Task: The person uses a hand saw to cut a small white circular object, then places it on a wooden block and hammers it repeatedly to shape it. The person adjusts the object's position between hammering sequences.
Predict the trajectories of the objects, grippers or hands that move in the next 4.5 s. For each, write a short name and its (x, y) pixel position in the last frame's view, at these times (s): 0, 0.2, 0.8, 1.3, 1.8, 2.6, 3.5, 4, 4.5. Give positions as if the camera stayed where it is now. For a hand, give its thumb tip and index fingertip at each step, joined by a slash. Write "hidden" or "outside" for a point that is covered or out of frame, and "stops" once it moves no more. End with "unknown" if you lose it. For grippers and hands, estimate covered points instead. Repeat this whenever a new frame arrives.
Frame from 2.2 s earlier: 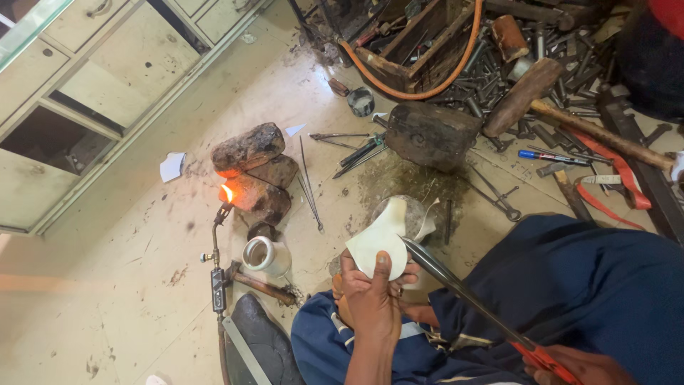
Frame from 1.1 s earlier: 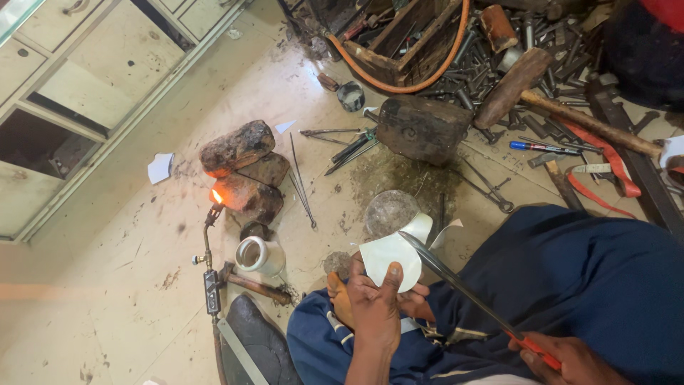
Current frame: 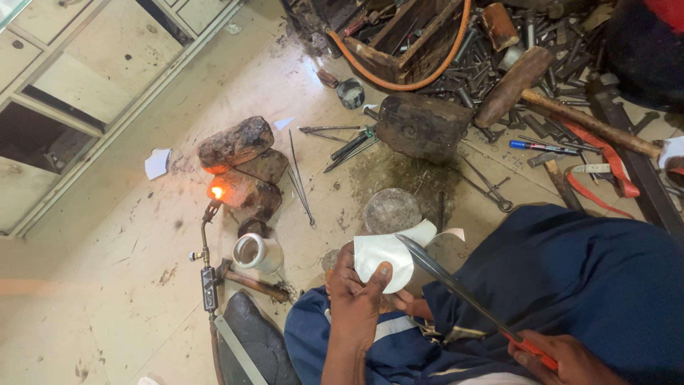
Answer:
shiny white metal disc: (384, 261) (384, 261) (381, 260) (401, 256) (396, 258) (391, 259) (379, 263) (371, 266) (390, 248)
long red-handled metal shears: (477, 305) (477, 305) (476, 309) (489, 305) (480, 303) (474, 306) (465, 310) (462, 313) (487, 301)
curled metal offcut strip: (426, 231) (427, 231) (428, 233) (452, 235) (447, 238) (445, 243) (439, 248) (431, 245) (453, 234)
left hand: (389, 265)/(378, 243) (388, 265)/(379, 244) (385, 262)/(371, 240) (409, 255)/(391, 231) (404, 256)/(393, 237) (397, 258)/(387, 235) (386, 263)/(376, 240) (379, 265)/(372, 239) (395, 245)/(398, 237)
right hand: (519, 357)/(507, 345) (519, 357)/(507, 344) (513, 359)/(507, 347) (527, 358)/(531, 349) (520, 355)/(509, 344) (513, 357)/(503, 345) (504, 360)/(503, 353) (506, 362)/(499, 350) (529, 359)/(529, 335)

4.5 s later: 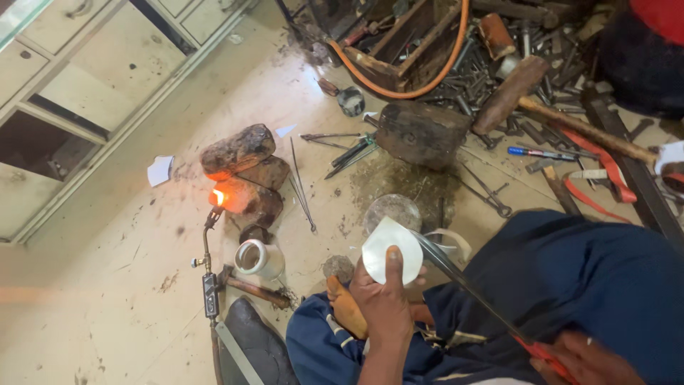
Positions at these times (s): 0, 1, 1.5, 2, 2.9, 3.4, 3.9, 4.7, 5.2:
shiny white metal disc: (391, 253) (397, 265) (394, 266) (389, 269) (377, 276) (382, 264) (411, 268) (400, 272) (395, 271)
long red-handled metal shears: (488, 307) (480, 312) (479, 312) (476, 314) (467, 320) (473, 315) (488, 312) (476, 313) (481, 315)
curled metal offcut strip: (453, 240) (444, 237) (440, 235) (423, 222) (409, 229) (416, 219) (441, 213) (436, 216) (446, 215)
left hand: (396, 250)/(398, 242) (399, 260)/(403, 258) (396, 260)/(399, 256) (392, 262)/(394, 254) (381, 270)/(386, 264) (376, 259)/(382, 248) (413, 254)/(423, 251) (399, 257)/(408, 254) (398, 256)/(406, 255)
right hand: (532, 366)/(531, 341) (519, 363)/(504, 338) (519, 364)/(508, 342) (516, 367)/(504, 339) (513, 374)/(501, 338) (515, 374)/(508, 340) (535, 371)/(537, 356) (519, 369)/(507, 342) (523, 367)/(509, 341)

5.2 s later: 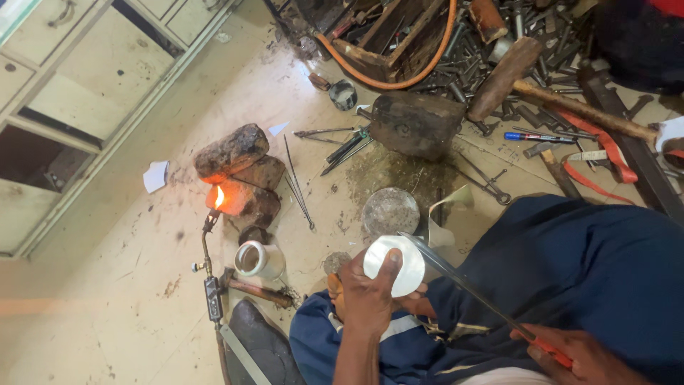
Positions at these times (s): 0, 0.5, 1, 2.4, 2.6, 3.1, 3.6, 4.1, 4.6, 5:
shiny white metal disc: (394, 265) (405, 257) (406, 250) (406, 256) (405, 256) (409, 258) (399, 259) (393, 263) (390, 265) (388, 266)
long red-handled metal shears: (485, 303) (513, 294) (519, 288) (490, 285) (490, 285) (494, 288) (484, 292) (477, 298) stops
left hand: (397, 251)/(405, 249) (408, 243)/(407, 232) (411, 237)/(415, 232) (410, 241)/(413, 237) (410, 242)/(414, 239) (415, 244)/(419, 240) (403, 245)/(405, 238) (398, 247)/(403, 239) (395, 250)/(400, 240) (392, 252)/(399, 244)
right hand: (529, 352)/(514, 327) (549, 341)/(551, 325) (546, 331)/(558, 321) (526, 327)/(515, 307) (531, 334)/(519, 311) (524, 326)/(510, 301) (515, 331)/(499, 303) (517, 330)/(496, 307) (511, 340)/(506, 333) (515, 339)/(514, 340)

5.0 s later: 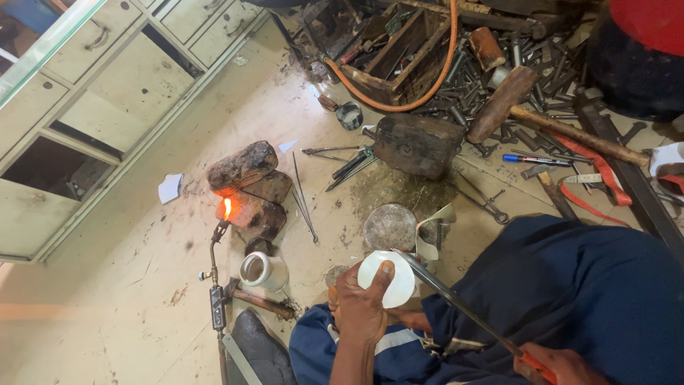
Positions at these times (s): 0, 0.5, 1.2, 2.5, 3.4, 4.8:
shiny white metal disc: (386, 279) (377, 282) (392, 276) (400, 284) (389, 288) (400, 290)
left hand: (391, 266)/(397, 258) (384, 268)/(392, 264) (396, 263)/(405, 253) (407, 269)/(414, 262) (396, 275)/(405, 269) (407, 278)/(417, 272)
right hand: (517, 361)/(516, 363) (517, 368)/(521, 371) (535, 371)/(540, 356) (519, 369)/(508, 344) (515, 372)/(516, 367) (525, 376)/(512, 351)

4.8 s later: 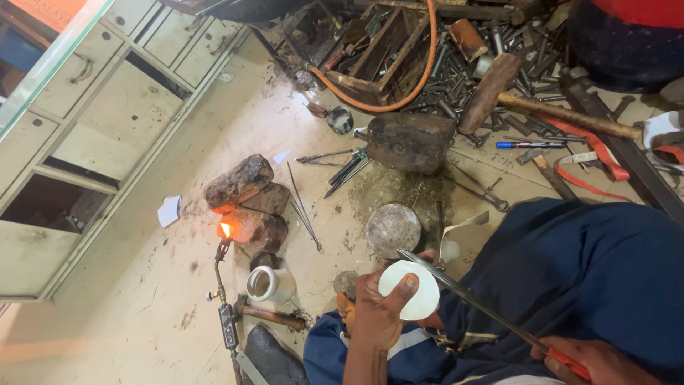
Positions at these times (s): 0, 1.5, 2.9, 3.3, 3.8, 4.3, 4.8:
shiny white metal disc: (408, 290) (392, 286) (414, 255) (413, 258) (406, 263) (402, 266) (401, 264)
long red-handled metal shears: (494, 315) (491, 317) (523, 298) (519, 298) (505, 300) (495, 302) (497, 301)
left hand: (414, 277)/(424, 270) (400, 276)/(404, 273) (417, 244)/(420, 230) (419, 248)/(421, 234) (410, 251)/(413, 237) stops
right hand: (544, 362)/(528, 338) (551, 374)/(536, 324) (572, 310)/(541, 327) (549, 340)/(544, 319) (541, 344)/(540, 346) stops

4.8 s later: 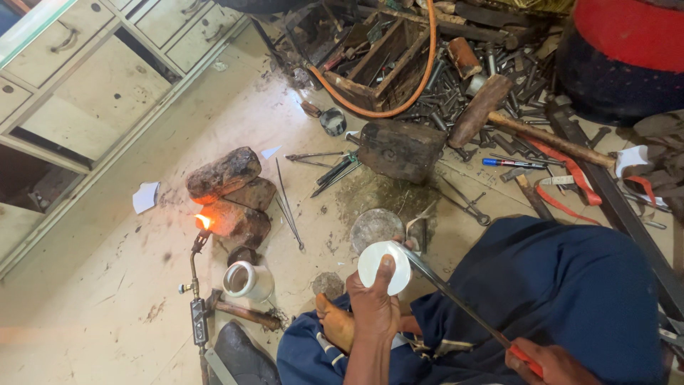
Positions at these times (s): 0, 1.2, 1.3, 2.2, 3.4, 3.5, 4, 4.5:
shiny white metal disc: (384, 268) (391, 263) (392, 263) (398, 266) (386, 268) (393, 268) (403, 256) (418, 259)
long red-handled metal shears: (470, 312) (486, 314) (488, 315) (488, 314) (476, 316) (480, 316) (501, 313) (506, 319)
left hand: (390, 258)/(395, 245) (397, 252)/(402, 241) (399, 251)/(404, 240) (405, 254)/(408, 242) (394, 258)/(396, 251) (400, 257)/(403, 252) (405, 247)/(410, 239) (422, 250)/(426, 245)
right hand: (507, 358)/(509, 360) (531, 347)/(527, 334) (530, 344)/(517, 348) (521, 363)/(513, 349) (543, 384)/(543, 365) outside/(552, 374) (539, 367)/(539, 353) (535, 371)/(528, 352)

